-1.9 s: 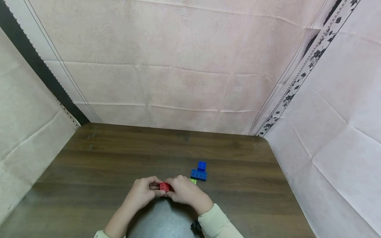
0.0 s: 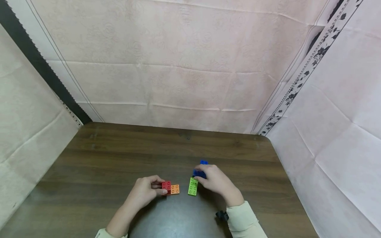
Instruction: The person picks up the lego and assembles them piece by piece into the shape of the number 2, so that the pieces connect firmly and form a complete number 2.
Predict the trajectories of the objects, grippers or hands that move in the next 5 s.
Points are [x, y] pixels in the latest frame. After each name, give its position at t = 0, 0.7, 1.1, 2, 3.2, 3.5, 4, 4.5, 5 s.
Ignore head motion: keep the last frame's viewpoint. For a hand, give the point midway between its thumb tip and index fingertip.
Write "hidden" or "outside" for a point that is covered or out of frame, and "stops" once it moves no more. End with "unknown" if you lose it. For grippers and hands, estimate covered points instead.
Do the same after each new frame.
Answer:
long blue lego brick: [199, 173] [200, 174] [200, 174] [197, 173] [179, 177] [176, 179] [173, 182] stops
right hand: [193, 174] [200, 175] [199, 176] [194, 174] [177, 179] [173, 180] [170, 183] [168, 184] [167, 185]

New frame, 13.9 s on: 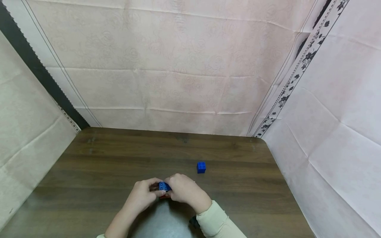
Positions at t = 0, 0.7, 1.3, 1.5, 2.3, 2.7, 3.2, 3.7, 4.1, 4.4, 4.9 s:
right hand: [165, 191] [166, 191] [165, 191] [165, 190] [165, 189] [167, 189] [171, 188] [187, 170] [197, 166] [197, 170] [195, 171]

